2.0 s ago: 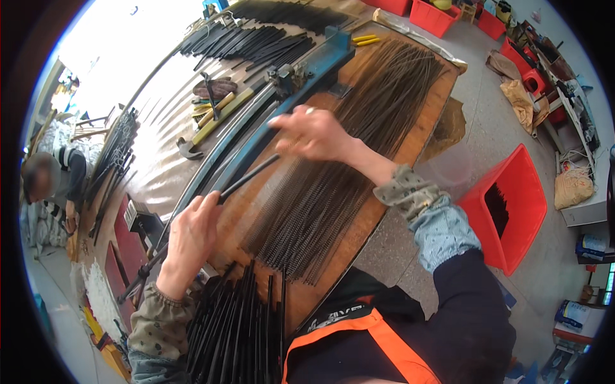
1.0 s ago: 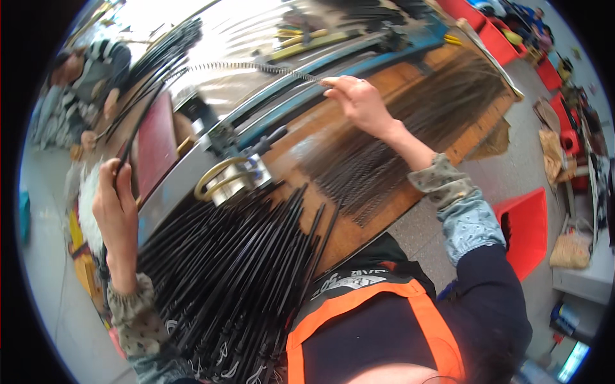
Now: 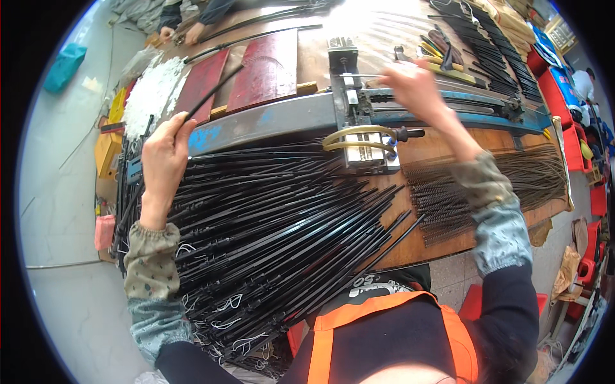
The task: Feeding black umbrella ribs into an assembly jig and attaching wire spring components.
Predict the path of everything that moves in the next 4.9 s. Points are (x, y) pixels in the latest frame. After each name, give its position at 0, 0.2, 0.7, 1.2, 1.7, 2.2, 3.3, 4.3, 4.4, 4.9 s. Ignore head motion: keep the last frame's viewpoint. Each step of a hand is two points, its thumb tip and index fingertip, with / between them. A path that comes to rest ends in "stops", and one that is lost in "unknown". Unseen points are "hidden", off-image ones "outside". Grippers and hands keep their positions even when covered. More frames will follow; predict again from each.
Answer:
black umbrella shaft: (173, 132) (212, 121) (257, 108) (261, 107) (273, 106) (232, 97) hidden hidden hidden hidden
black umbrella shaft: hidden hidden hidden hidden hidden hidden (293, 214) (398, 106) (399, 109) (368, 95)
long coil spring: hidden hidden hidden hidden hidden hidden (463, 187) (502, 158) (506, 166) (478, 142)
left hand: (193, 122)/(188, 112) (270, 108)/(272, 98) (319, 99)/(314, 90) (315, 96)/(306, 97) (313, 94)/(308, 91) (270, 91)/(267, 86) (352, 199)/(341, 196) (421, 125)/(462, 120) (417, 130)/(460, 121) (402, 113)/(421, 102)
right hand: (389, 77)/(388, 77) (470, 91)/(469, 89) (471, 95)/(475, 94) (446, 118)/(444, 99) (404, 140)/(403, 126) (400, 172)/(404, 166) (398, 195)/(399, 187) (467, 137)/(480, 113) (458, 141)/(471, 114) (458, 133)/(468, 115)

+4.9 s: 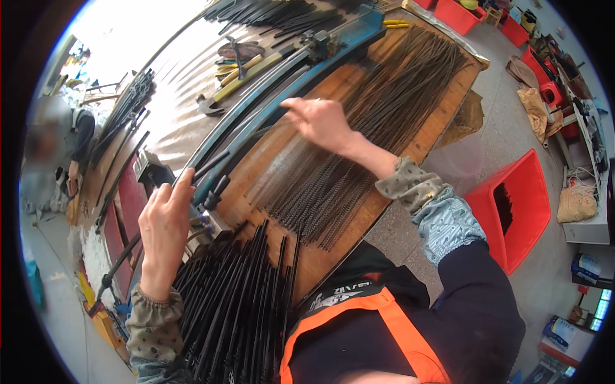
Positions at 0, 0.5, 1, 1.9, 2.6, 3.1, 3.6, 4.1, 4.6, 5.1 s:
black umbrella shaft: (154, 219) (153, 243) (99, 253) (128, 295) (159, 225) (155, 239) (157, 235) (138, 243) (120, 214) (120, 214)
black umbrella shaft: hidden hidden hidden hidden hidden hidden hidden hidden (178, 304) (213, 282)
long coil spring: (303, 117) (273, 152) (174, 101) (102, 214) hidden hidden hidden hidden hidden hidden
long coil spring: hidden hidden hidden hidden hidden hidden hidden hidden (301, 127) (329, 164)
left hand: (191, 193)/(194, 171) (179, 229)/(179, 204) (94, 265)/(83, 251) (119, 302)/(108, 292) (164, 211)/(161, 205) (163, 213)/(161, 215) (163, 213)/(160, 208) (146, 230)/(142, 228) (192, 280)/(186, 284) (241, 257)/(235, 258)
right hand: (275, 132)/(271, 107) (242, 183)/(226, 159) (222, 150)/(223, 147) (151, 218)/(153, 212) (282, 71)/(284, 68) (266, 123)/(250, 116) (236, 185)/(228, 179) (273, 174)/(257, 172) (281, 173)/(271, 172) (272, 227)/(266, 216)

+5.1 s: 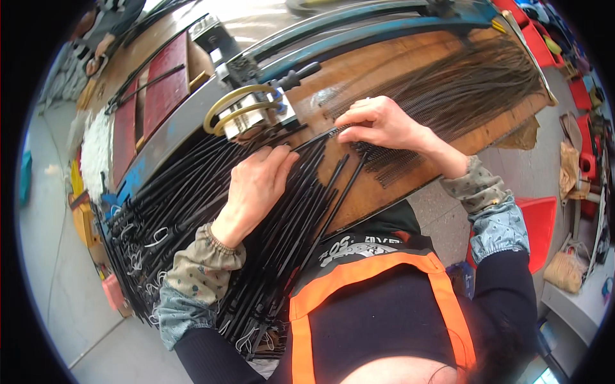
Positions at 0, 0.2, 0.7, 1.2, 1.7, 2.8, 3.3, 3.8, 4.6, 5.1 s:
black umbrella shaft: (245, 178) (250, 172) (258, 157) (247, 145) (260, 127) (256, 84) (223, 77) (193, 117) (75, 177) (98, 205)
long coil spring: (432, 101) (441, 100) (435, 66) (437, 87) (440, 77) (450, 65) (421, 48) (365, 71) outside (124, 35)
left hand: (294, 157)/(285, 156) (297, 156)/(290, 153) (297, 143)/(290, 141) (309, 127)/(306, 119) (296, 122)/(316, 90) (293, 80)/(310, 58) (244, 75)/(278, 35) (208, 114)/(224, 82) (77, 145)/(73, 135) (101, 189)/(94, 179)
right hand: (343, 137)/(340, 123) (346, 134)/(349, 122) (350, 117)/(343, 94) (364, 116)/(365, 110) (397, 73)/(382, 76) (396, 71)/(406, 29) (384, 46)/(397, 9) (335, 72)/(335, 49) (348, 36)/(343, 27) (204, 68)/(206, 63)

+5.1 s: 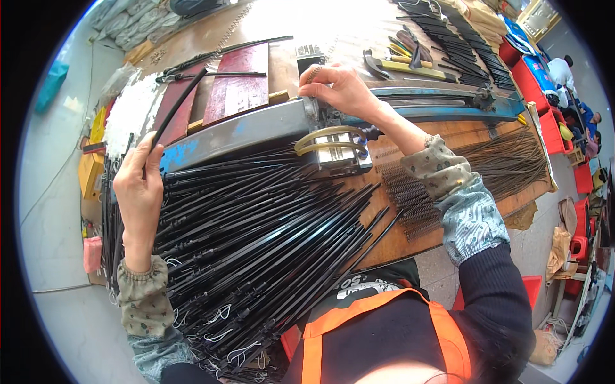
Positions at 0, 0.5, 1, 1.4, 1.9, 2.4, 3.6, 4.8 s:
black umbrella shaft: (144, 158) (143, 155) (230, 115) (231, 119) (249, 114) (250, 110) hidden hidden
black umbrella shaft: hidden hidden hidden hidden hidden hidden (265, 196) (332, 127)
long coil spring: hidden hidden hidden hidden hidden hidden (445, 170) (463, 154)
left hand: (156, 145)/(152, 130) (157, 147)/(153, 133) (293, 103)/(285, 98) (292, 105)/(287, 102) (292, 101)/(281, 103) (290, 98)/(285, 94) (296, 195)/(309, 170) (343, 124)/(375, 106)
right hand: (301, 88)/(301, 85) (366, 79)/(357, 79) (453, 92)/(454, 91) (451, 92)/(451, 89) (412, 138)/(410, 122) (381, 135)/(379, 123) (375, 182)/(371, 174) (410, 128)/(425, 97)

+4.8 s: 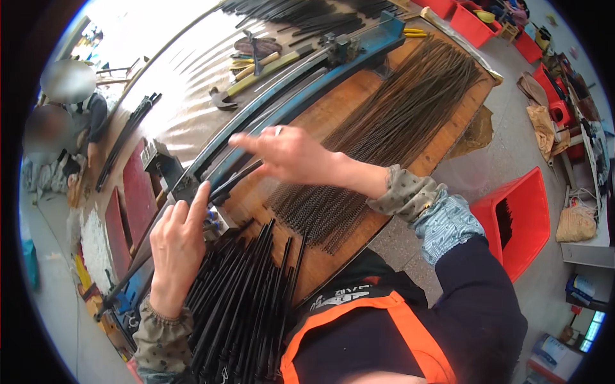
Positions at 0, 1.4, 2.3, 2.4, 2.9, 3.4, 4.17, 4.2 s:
black umbrella shaft: (178, 228) (149, 283) (120, 300) (120, 294) (142, 238) (147, 233) (151, 220) (153, 218)
long coil spring: (332, 139) (231, 172) (111, 203) hidden hidden hidden hidden hidden
left hand: (189, 214)/(198, 181) (151, 272)/(144, 260) (120, 288)/(114, 281) (123, 284)/(116, 277) (166, 201)/(163, 203) (171, 199)/(169, 195) (166, 195)/(163, 194) (168, 193)/(165, 194)
right hand: (259, 157)/(246, 122) (247, 176)/(234, 161) (173, 181)/(174, 178) (200, 146)/(198, 146) (301, 69)/(302, 65) (299, 82)/(287, 74) (240, 174)/(235, 166) (242, 174)/(239, 165)

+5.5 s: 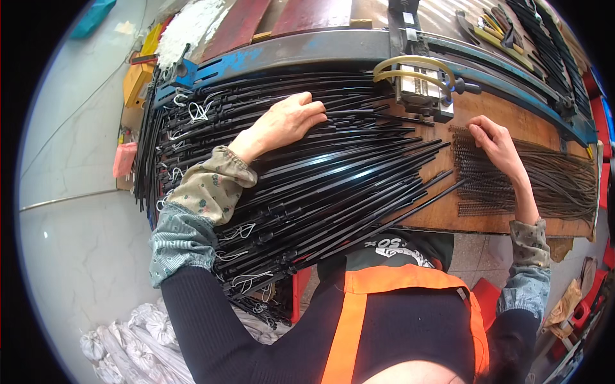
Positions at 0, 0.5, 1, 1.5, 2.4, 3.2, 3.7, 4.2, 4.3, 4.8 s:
black umbrella shaft: (283, 117) (346, 136) (412, 151) (488, 78) (487, 85) (484, 96) (483, 80) (460, 60) (441, 45) outside
long coil spring: (529, 149) (528, 172) (538, 192) (567, 173) (570, 166) (563, 164) (558, 170) (545, 164) (542, 144) (500, 20)
left hand: (323, 121)/(318, 114) (396, 149)/(393, 139) (442, 168)/(452, 154) (506, 110)/(528, 105) (489, 100)/(519, 100) (499, 117)/(515, 115) (496, 103)/(512, 102) (462, 72)/(490, 72) (451, 66)/(482, 67) outside
right hand: (472, 130)/(471, 129) (466, 151)/(466, 146) (479, 177)/(481, 157) (548, 138)/(562, 126) (574, 154)/(577, 154) (574, 162)/(573, 169) (542, 142)/(545, 139) (530, 139)/(534, 122) (517, 129)/(522, 111) (477, 56)/(472, 52)

